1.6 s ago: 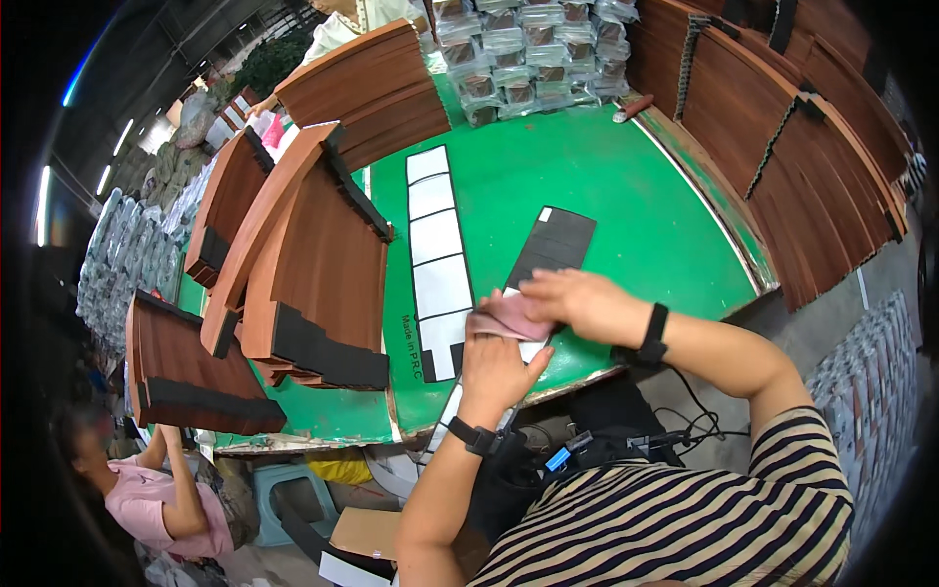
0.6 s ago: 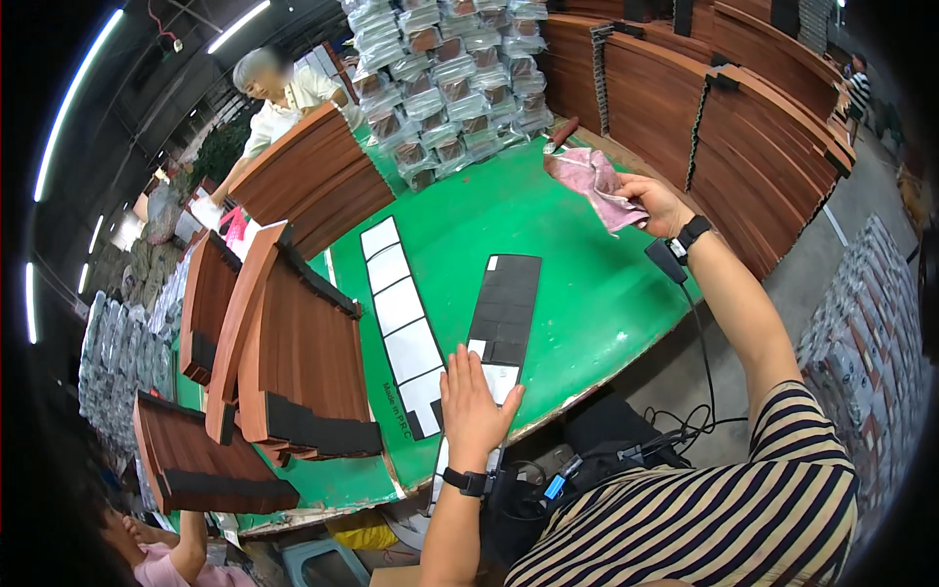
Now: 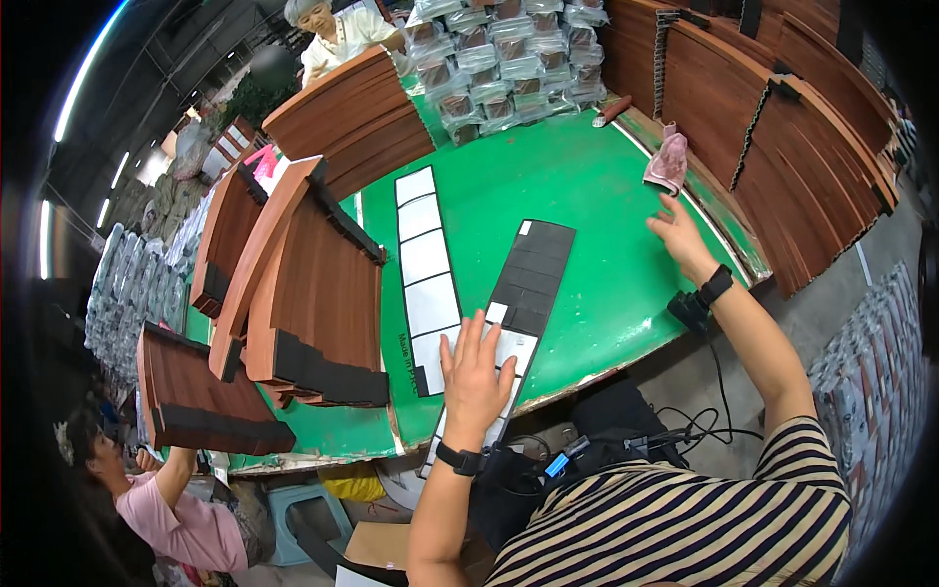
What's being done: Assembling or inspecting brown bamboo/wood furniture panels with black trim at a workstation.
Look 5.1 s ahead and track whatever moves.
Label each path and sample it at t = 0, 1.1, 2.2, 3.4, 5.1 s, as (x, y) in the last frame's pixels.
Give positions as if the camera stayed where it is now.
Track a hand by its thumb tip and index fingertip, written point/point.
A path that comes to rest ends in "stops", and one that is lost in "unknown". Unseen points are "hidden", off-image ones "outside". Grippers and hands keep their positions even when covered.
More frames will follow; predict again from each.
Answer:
pink cloth: (668, 161) (668, 161) (668, 161) (653, 138) (659, 138)
long black sheet with white patches: (514, 316) (525, 392) hidden hidden hidden
left hand: (512, 361)/(492, 326) (456, 467)/(433, 445) outside (486, 427)/(475, 382) unknown
right hand: (650, 218)/(658, 196) (599, 253)/(586, 231) (573, 309)/(564, 284) (671, 168)/(682, 138) (884, 233)/(895, 209)

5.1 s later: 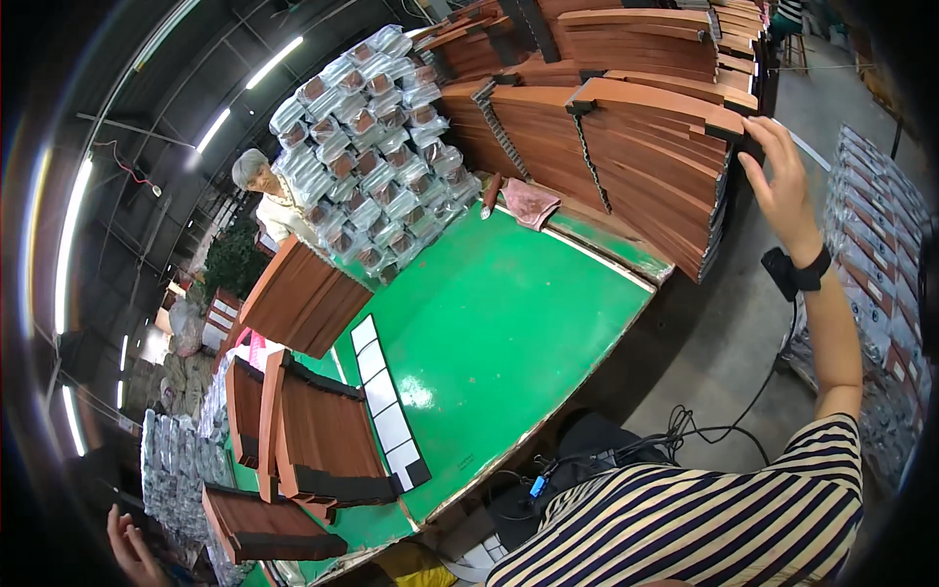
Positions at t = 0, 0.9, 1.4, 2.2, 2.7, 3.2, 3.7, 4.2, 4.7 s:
right hand: (750, 158)/(749, 124) (650, 420)/(643, 403) (625, 437)/(619, 422) (630, 437)/(630, 426) (617, 438)/(614, 429) (629, 429)/(625, 422) (636, 425)/(635, 420) (648, 415)/(640, 414) (646, 409)/(633, 408)

